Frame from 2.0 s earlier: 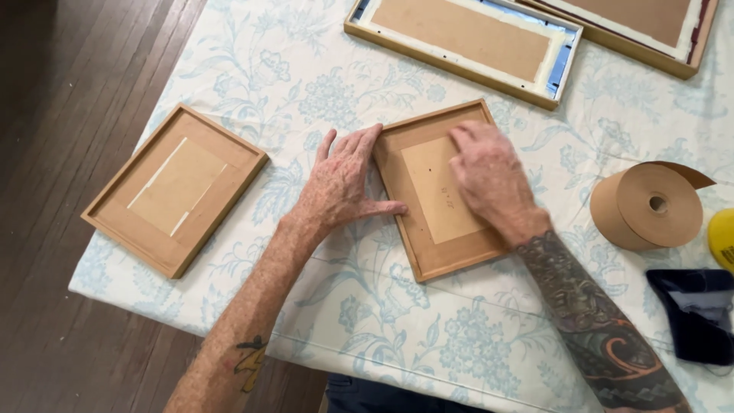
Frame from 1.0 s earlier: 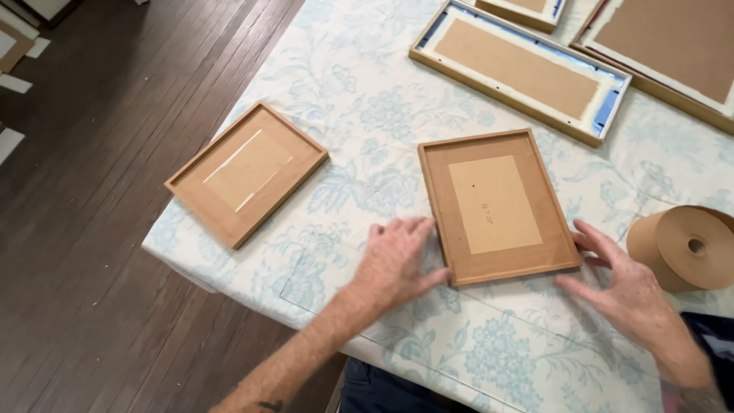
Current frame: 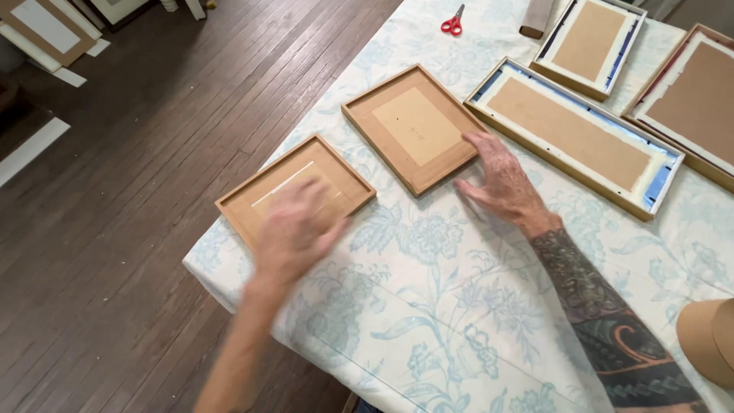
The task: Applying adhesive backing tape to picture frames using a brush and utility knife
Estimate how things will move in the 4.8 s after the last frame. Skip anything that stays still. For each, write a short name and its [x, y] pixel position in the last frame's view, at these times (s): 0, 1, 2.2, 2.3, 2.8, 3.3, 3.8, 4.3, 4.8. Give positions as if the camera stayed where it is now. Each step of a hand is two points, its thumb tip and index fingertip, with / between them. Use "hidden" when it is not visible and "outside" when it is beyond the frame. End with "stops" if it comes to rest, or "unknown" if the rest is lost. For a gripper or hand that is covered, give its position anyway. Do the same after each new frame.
small wooden frame with brown taped back: [417, 127] [390, 94] [374, 92] stops
small wooden frame with two white lines on its back: [296, 193] [302, 199] [329, 201] stops
long wooden frame with blue edging: [570, 135] [570, 135] [570, 135] [570, 135] [569, 138] [561, 193] [561, 276] [560, 300] [565, 299]
roll of brown paper tape: [711, 341] [711, 341] [711, 341] [711, 341] [711, 341] [731, 332] outside stops
left hand: [354, 229]/[334, 192] [277, 263]/[270, 249] [556, 298]/[564, 280] [566, 254]/[586, 236] [557, 178]/[572, 176] [557, 242]/[568, 242] [565, 336]/[572, 338] [643, 371]/[647, 362] [666, 370]/[710, 339]
right hand: [457, 186]/[463, 137] [357, 132]/[366, 127] outside outside outside [714, 371]/[728, 319] [733, 359]/outside [695, 375]/[705, 343] [704, 379]/[726, 346]

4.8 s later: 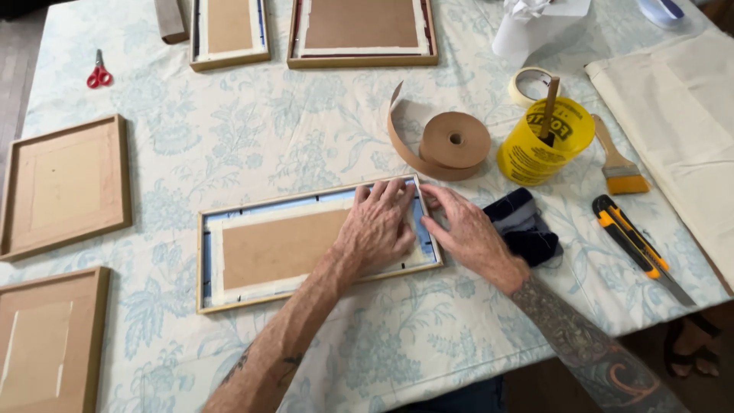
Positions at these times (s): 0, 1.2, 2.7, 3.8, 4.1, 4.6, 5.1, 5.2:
long wooden frame with blue edging: [317, 243] [334, 255] [325, 255] stops
roll of brown paper tape: [454, 143] [454, 143] [455, 149] [330, 268] [332, 271] [346, 269] [351, 272] [353, 272]
dark navy cloth: [522, 227] [522, 227] [589, 214] hidden hidden hidden hidden hidden
left hand: [408, 232]/[414, 189] [217, 311]/[213, 274] [489, 180]/[440, 109] [243, 317]/[253, 255] [218, 301]/[244, 279] [237, 320]/[225, 314] [229, 329]/[221, 318] [227, 328]/[220, 318]
right hand: [423, 220]/[419, 188] [423, 230]/[421, 196] [562, 246]/[559, 229] [335, 306]/[343, 242] [324, 305]/[328, 250] [339, 299]/[341, 252] [343, 301]/[345, 253] [344, 302]/[346, 253]

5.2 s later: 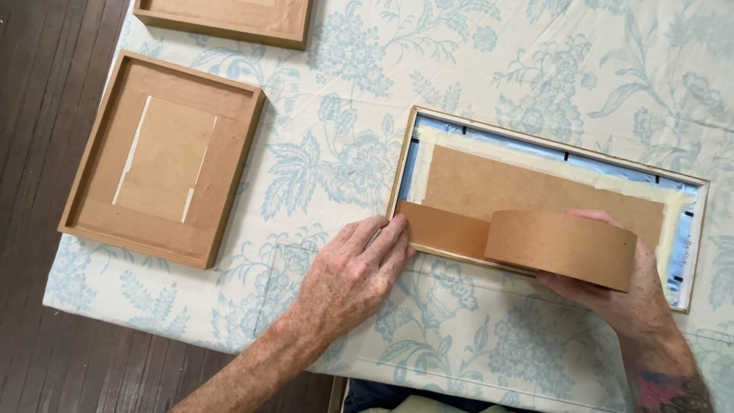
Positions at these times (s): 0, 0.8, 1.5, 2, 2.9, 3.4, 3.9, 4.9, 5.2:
roll of brown paper tape: [561, 248] [548, 243] [680, 287] outside outside outside stops
left hand: [412, 245]/[407, 229] [412, 246]/[405, 234] [405, 259]/[401, 239] [411, 253]/[409, 242] [413, 246]/[414, 241] [409, 240]/[398, 244] [403, 236]/[392, 219] [582, 272]/[589, 267] [623, 297]/[630, 291]
right hand: [541, 278]/[564, 221] [536, 280]/[560, 221] [691, 334]/[710, 268] outside unknown

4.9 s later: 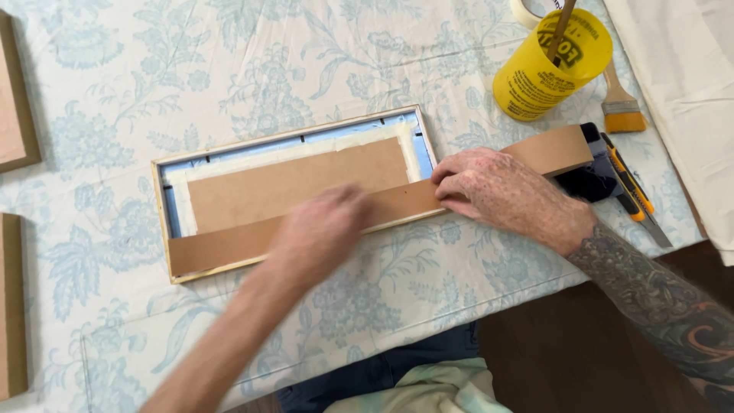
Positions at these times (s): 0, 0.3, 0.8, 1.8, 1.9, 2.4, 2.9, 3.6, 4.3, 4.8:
roll of brown paper tape: [548, 151] [548, 151] [548, 151] [548, 151] [548, 151] [548, 151] [547, 148] [543, 174] [550, 151] [550, 151]
left hand: [359, 221]/[365, 214] [409, 222]/[413, 214] [399, 221]/[411, 213] [399, 220]/[405, 220] [400, 222]/[404, 220] [427, 204]/[414, 189] [460, 192]/[450, 191] [558, 294]/[539, 273] [579, 213]/[574, 190] [554, 192]/[542, 171]
right hand: [442, 205]/[443, 204] [443, 204]/[444, 201] [438, 191]/[441, 193] [438, 187]/[442, 188] [435, 177]/[437, 177] [519, 175]/[547, 128] [528, 175]/[611, 116] [582, 132]/[537, 120] [570, 218]/[568, 194] [566, 180]/[558, 169]

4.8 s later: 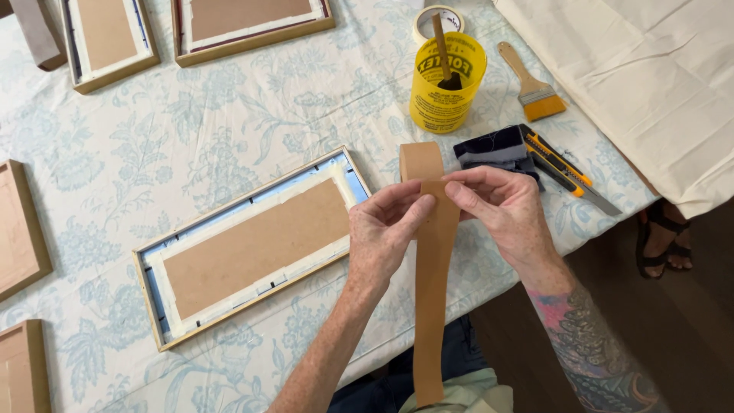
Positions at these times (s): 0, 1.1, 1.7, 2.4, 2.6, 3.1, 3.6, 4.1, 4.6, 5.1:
left hand: [437, 202]/[428, 184] [439, 199]/[435, 197] [436, 198]/[431, 197] [433, 204]/[430, 202] [433, 203]/[429, 200] [443, 200]/[435, 200] [431, 209]/[432, 202] [436, 222]/[435, 220] [441, 216]/[442, 212] [418, 219]/[419, 210]
right hand: [446, 188]/[444, 179] [454, 196]/[451, 188] [453, 207]/[454, 193] [478, 193]/[474, 182] [451, 198]/[452, 190] [453, 202]/[454, 194] [445, 204]/[448, 198] [465, 208]/[462, 208] [449, 216]/[451, 208] [455, 215]/[460, 210]

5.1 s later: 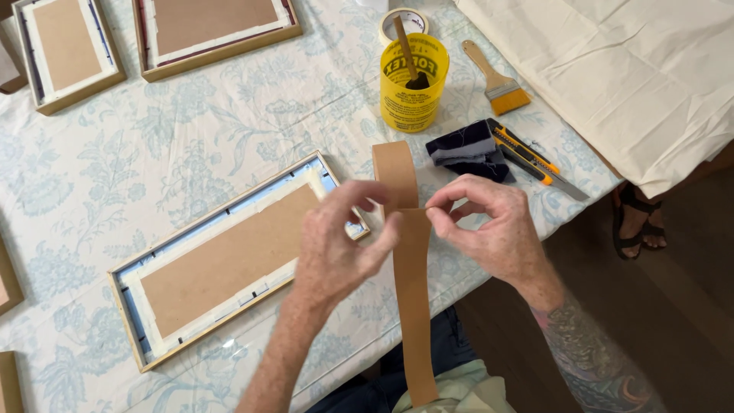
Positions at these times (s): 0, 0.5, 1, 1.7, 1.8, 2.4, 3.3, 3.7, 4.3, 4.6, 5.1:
black and orange utility knife: [525, 155] [525, 155] [548, 147] [554, 159] [539, 166] [506, 156] [507, 147] [556, 154] [524, 189] [513, 178] [497, 151]
left hand: [390, 218]/[390, 209] [403, 223]/[405, 219] [391, 219]/[389, 196] [377, 206]/[383, 182] [376, 206]/[381, 180] [415, 224]/[394, 180] [419, 219]/[412, 199] [401, 219]/[401, 202] [408, 217]/[402, 199] [416, 223]/[409, 198] [410, 215]/[410, 196]
right hand: [426, 211]/[429, 206] [486, 190]/[483, 189] [544, 172]/[553, 124] [533, 172]/[528, 160] [513, 175]/[511, 164] [480, 167]/[478, 157] [487, 155]/[481, 148] [536, 163]/[528, 149] [503, 197]/[499, 188] [491, 185]/[487, 174] [476, 158]/[470, 149]

